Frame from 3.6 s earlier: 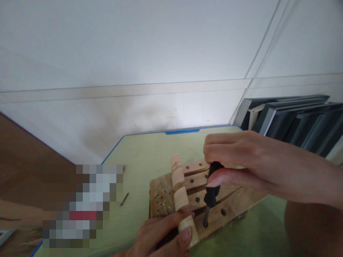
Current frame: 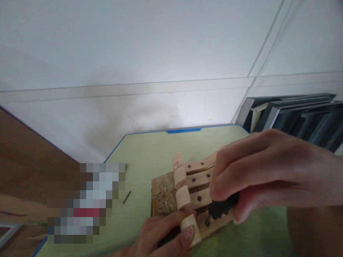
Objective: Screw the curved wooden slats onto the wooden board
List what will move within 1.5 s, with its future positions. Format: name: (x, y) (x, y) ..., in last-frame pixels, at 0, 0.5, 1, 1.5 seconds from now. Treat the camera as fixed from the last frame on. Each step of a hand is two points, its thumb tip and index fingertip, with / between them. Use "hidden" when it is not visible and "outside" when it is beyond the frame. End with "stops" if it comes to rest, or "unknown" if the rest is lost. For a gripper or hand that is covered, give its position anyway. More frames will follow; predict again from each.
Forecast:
left hand: (177, 241)/(190, 227) (203, 244)/(204, 214) (179, 244)/(191, 229) unknown
right hand: (235, 224)/(218, 207) (230, 225)/(217, 203) (226, 234)/(215, 203) (228, 245)/(223, 203)

